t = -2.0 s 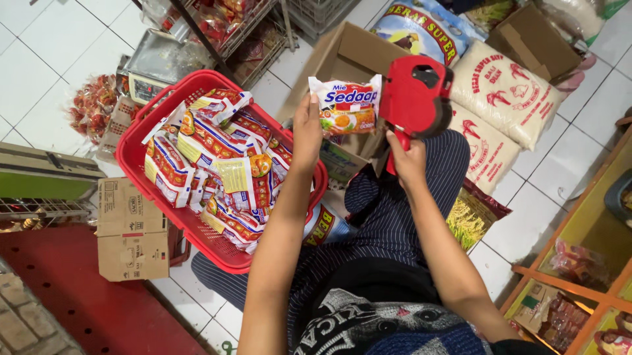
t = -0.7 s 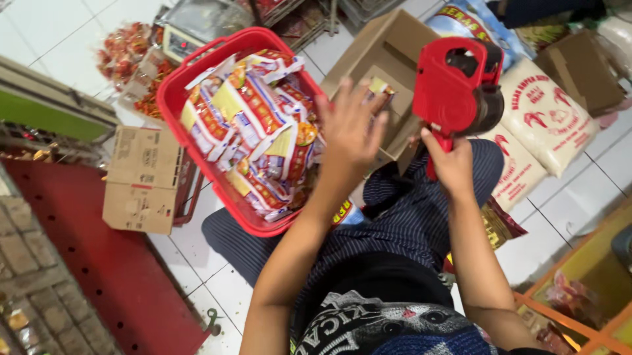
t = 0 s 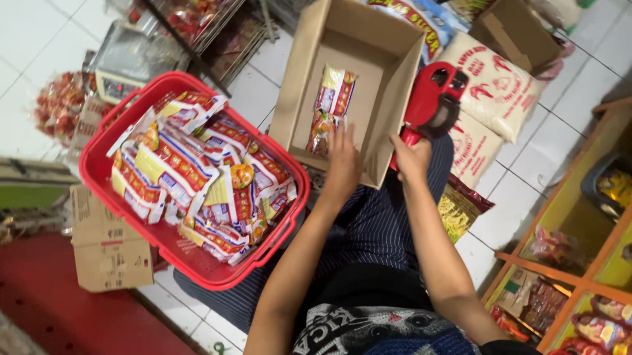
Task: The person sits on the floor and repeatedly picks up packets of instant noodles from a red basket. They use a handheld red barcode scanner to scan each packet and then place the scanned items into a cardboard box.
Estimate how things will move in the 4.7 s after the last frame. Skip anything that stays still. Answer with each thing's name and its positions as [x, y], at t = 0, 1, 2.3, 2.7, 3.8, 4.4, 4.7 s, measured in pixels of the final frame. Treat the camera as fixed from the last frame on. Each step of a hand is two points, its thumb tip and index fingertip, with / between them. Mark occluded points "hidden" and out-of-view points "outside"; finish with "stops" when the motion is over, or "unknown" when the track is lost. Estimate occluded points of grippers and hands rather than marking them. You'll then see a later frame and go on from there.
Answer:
red handheld price label gun: [433, 102] [524, 170] [402, 108] [413, 113] [508, 144] [500, 150] [540, 147]
open cardboard noodle box: [348, 89] [412, 107] [340, 100] stops
Mie Sedaap noodle packet: [336, 92] [378, 118] [310, 102] [354, 111] [411, 165] [397, 152] [368, 157]
left hand: [357, 152]/[353, 123] [380, 131]/[389, 80] [305, 106]/[288, 100] [349, 115]/[336, 108] [373, 173]/[379, 134] [362, 154]/[371, 145] [368, 148]/[372, 144]
right hand: [392, 134]/[400, 134] [443, 173]/[459, 169] [362, 131]/[373, 128] [370, 137]/[377, 132] [450, 186]/[455, 161] [422, 184]/[438, 165] [447, 188]/[470, 164]

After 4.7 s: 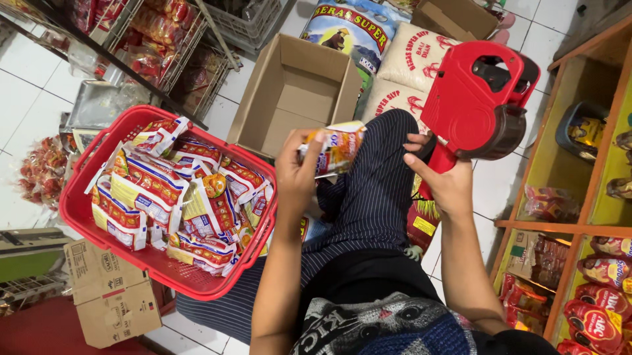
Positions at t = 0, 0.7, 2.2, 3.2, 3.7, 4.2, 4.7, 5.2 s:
red handheld price label gun: [479, 102] [446, 111] [472, 114] [408, 143] [347, 153] [289, 137] [364, 70] [386, 86]
open cardboard noodle box: [296, 99] [296, 99] [296, 99] [296, 99] [296, 99] [296, 99] [306, 106] [314, 102]
Mie Sedaap noodle packet: [332, 148] [370, 174] [374, 139] [327, 113] [290, 109] [86, 211] [156, 239] [156, 239]
left hand: [319, 137]/[324, 133] [366, 149]/[369, 152] [328, 137]/[328, 136] [284, 132]/[289, 126] [254, 142]/[259, 135] [118, 258]/[96, 250] [294, 173]/[280, 155] [318, 151]/[306, 130]
right hand: [407, 160]/[424, 133] [393, 180]/[401, 148] [413, 154]/[425, 135] [384, 182]/[389, 174] [342, 196]/[342, 184] [289, 192]/[286, 175] [330, 124]/[371, 98] [361, 126]/[374, 120]

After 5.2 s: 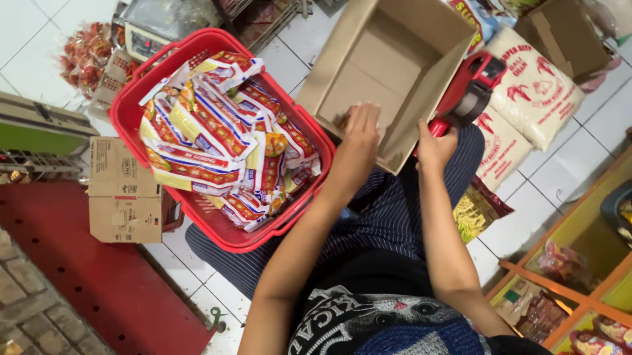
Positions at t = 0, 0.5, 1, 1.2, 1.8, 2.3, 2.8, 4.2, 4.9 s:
red handheld price label gun: [469, 91] [563, 104] [571, 116] [565, 107] [426, 69] [421, 54] [293, 72] [366, 47] [346, 95]
open cardboard noodle box: [387, 79] [436, 72] [450, 74] [445, 72] [355, 62] [292, 79] stops
Mie Sedaap noodle packet: hidden [395, 94] [418, 117] [441, 88] [329, 88] [271, 117] [235, 152] [281, 121] [241, 103]
left hand: [380, 134]/[378, 107] [407, 113]/[424, 85] [415, 110]/[424, 94] [426, 96]/[427, 68] [314, 100]/[299, 84] [248, 134]/[240, 120] [198, 171]/[200, 163] [214, 140]/[218, 132] [199, 125]/[208, 127]
right hand: [424, 122]/[438, 121] [475, 131]/[505, 129] [482, 137]/[510, 133] [480, 131]/[499, 130] [387, 96]/[409, 95] [374, 98]/[380, 99] [270, 143]/[275, 121] [325, 108]/[335, 86] [327, 153]/[329, 139]

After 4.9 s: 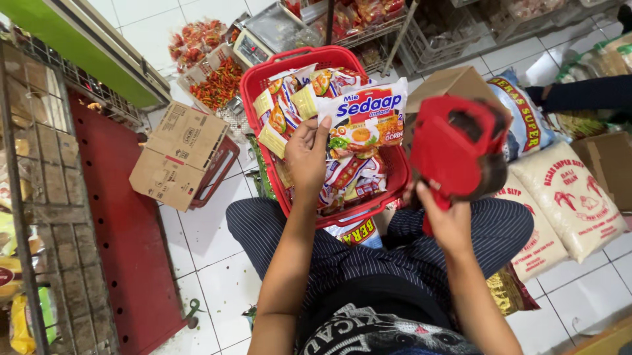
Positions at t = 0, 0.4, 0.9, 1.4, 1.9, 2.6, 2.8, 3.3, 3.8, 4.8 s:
red handheld price label gun: [458, 146] [455, 151] [439, 159] [490, 160] [456, 126] [416, 121] [427, 141] [468, 175] [465, 171] [441, 166]
red plastic basket: [326, 136] [326, 136] [326, 136] [326, 136] [326, 136] [327, 137] [328, 149] [393, 171] [399, 169] [390, 172]
Mie Sedaap noodle packet: [362, 118] [365, 118] [301, 57] [335, 100] [291, 101] [286, 85] [303, 79] [440, 93] [473, 118] [460, 127]
left hand: [326, 121]/[329, 125] [334, 124]/[335, 128] [293, 110]/[292, 100] [343, 136]/[334, 110] [318, 152]/[292, 114] [317, 149]/[283, 117] [328, 140]/[303, 103] [401, 165]/[403, 128] [407, 169]/[411, 137] [394, 171]/[400, 140]
right hand: [420, 185]/[423, 176] [411, 193]/[414, 181] [410, 201]/[417, 185] [449, 197]/[449, 190] [409, 166]/[427, 150] [382, 152]/[387, 149] [394, 171]/[400, 168] [438, 196]/[445, 191] [438, 192]/[449, 189] [418, 191]/[439, 183]

